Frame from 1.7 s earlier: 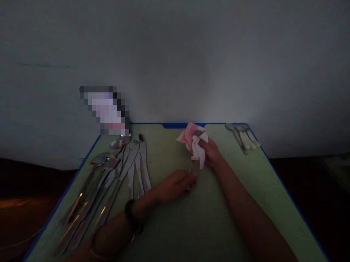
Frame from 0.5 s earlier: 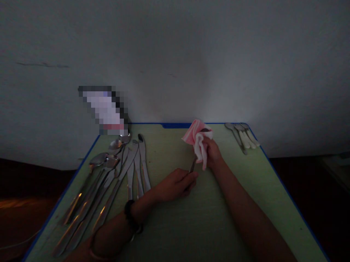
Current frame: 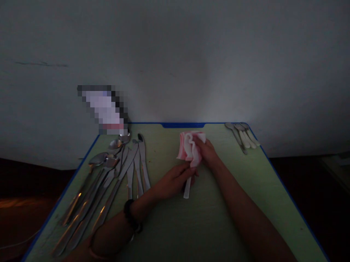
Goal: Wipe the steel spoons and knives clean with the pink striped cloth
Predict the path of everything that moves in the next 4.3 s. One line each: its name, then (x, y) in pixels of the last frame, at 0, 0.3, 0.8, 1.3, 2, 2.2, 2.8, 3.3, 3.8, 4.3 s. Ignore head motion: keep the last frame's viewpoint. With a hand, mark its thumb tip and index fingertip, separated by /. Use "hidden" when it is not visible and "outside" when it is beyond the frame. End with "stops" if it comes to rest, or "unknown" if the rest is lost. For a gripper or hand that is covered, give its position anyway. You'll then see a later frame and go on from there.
pink striped cloth: (190, 147) (190, 144) (192, 143) (201, 135) (198, 136) (197, 138) (192, 146) (189, 151) (178, 157) (184, 145)
steel spoon: (190, 170) (189, 170) (192, 166) (199, 157) (200, 158) (199, 158) (195, 141) (189, 136) (169, 145) (182, 150)
left hand: (195, 169)/(197, 178) (194, 167)/(196, 176) (195, 171)/(197, 178) (198, 177)/(199, 185) (201, 186)/(194, 192) (200, 185)/(194, 192) (196, 168)/(197, 176) (176, 154)/(176, 157) (164, 145)/(154, 136) (184, 158)/(184, 149)
right hand: (195, 139)/(192, 138) (194, 141)/(191, 139) (200, 133)/(194, 135) (211, 128)/(202, 129) (203, 131)/(200, 133) (201, 132)/(198, 134) (195, 140)/(191, 139) (189, 142)/(185, 142) (178, 155)/(176, 148) (187, 146)/(182, 139)

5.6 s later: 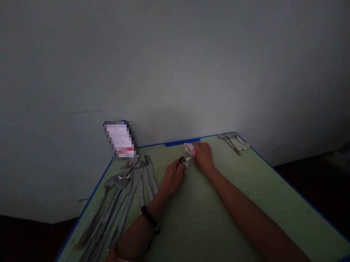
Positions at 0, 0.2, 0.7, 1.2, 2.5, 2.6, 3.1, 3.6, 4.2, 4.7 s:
pink striped cloth: (189, 149) (192, 147) (190, 152) (183, 158) (182, 153) (184, 154) (195, 145) (191, 146) (200, 142) (191, 149)
steel spoon: (190, 158) (191, 157) (188, 157) (181, 161) (181, 179) (186, 178) (197, 161) (194, 161) (202, 159) (196, 157)
left hand: (184, 166)/(186, 171) (184, 165)/(185, 170) (188, 164)/(181, 157) (181, 160)/(182, 158) (189, 163)/(192, 175) (191, 166)/(194, 175) (199, 177)/(198, 185) (196, 173)/(194, 180) (201, 181)/(199, 186) (198, 174)/(197, 182)
right hand: (193, 150)/(191, 146) (197, 148)/(195, 144) (195, 153)/(192, 147) (188, 160)/(183, 154) (188, 151)/(186, 152) (188, 150)/(186, 151) (199, 141)/(195, 143) (194, 143)/(192, 142) (202, 140)/(200, 141) (195, 143)/(192, 151)

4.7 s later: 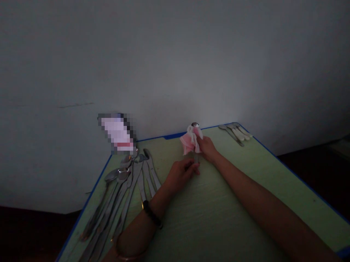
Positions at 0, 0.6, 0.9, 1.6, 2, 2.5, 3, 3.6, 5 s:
pink striped cloth: (191, 140) (187, 142) (187, 142) (196, 134) (193, 139) (190, 142) stops
steel spoon: (196, 148) (192, 144) (192, 144) (196, 152) (192, 155) (192, 160) stops
left hand: (198, 166)/(198, 174) (194, 158)/(195, 164) (191, 157)/(191, 167) (196, 168)/(194, 175) (194, 161)/(192, 152) (195, 166)/(198, 165) stops
right hand: (196, 135)/(193, 143) (190, 150)/(186, 143) (188, 150)/(185, 147) (201, 133)/(196, 129) (194, 140)/(195, 134) (192, 139)/(190, 138) (192, 142)/(190, 139) stops

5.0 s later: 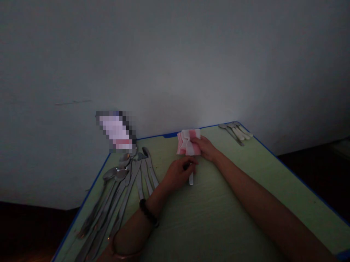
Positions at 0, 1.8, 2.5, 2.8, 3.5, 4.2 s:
pink striped cloth: (189, 143) (196, 134) (191, 137) (188, 140) (198, 133) (193, 140)
steel spoon: (191, 160) (197, 152) (194, 148) (192, 144) (196, 152) (195, 137)
left hand: (194, 166)/(198, 164) (201, 176)/(204, 169) (196, 163)/(196, 167) (195, 161)/(196, 167) (194, 170)/(190, 179) (189, 156)/(186, 163)
right hand: (191, 140)/(188, 139) (200, 129)/(197, 132) (195, 133)/(193, 136) (192, 137)/(189, 143) (202, 129)/(199, 128) (193, 137)/(189, 137)

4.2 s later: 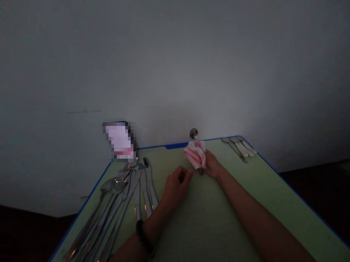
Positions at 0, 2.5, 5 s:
pink striped cloth: (196, 154) (198, 178) hidden
steel spoon: (197, 151) (179, 170) (178, 174)
left hand: (191, 172)/(188, 179) (177, 179)/(174, 159) (175, 160)/(165, 174)
right hand: (196, 151)/(191, 151) (191, 174)/(189, 176) unknown

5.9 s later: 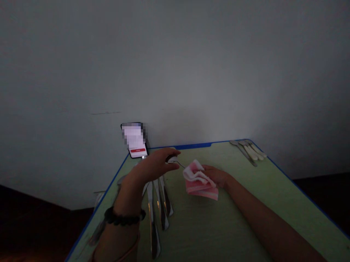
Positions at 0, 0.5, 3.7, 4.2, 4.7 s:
pink striped cloth: (200, 181) (199, 182) (207, 174) hidden hidden
left hand: (179, 166)/(180, 154) (181, 165)/(183, 163) (183, 159)/(176, 172) stops

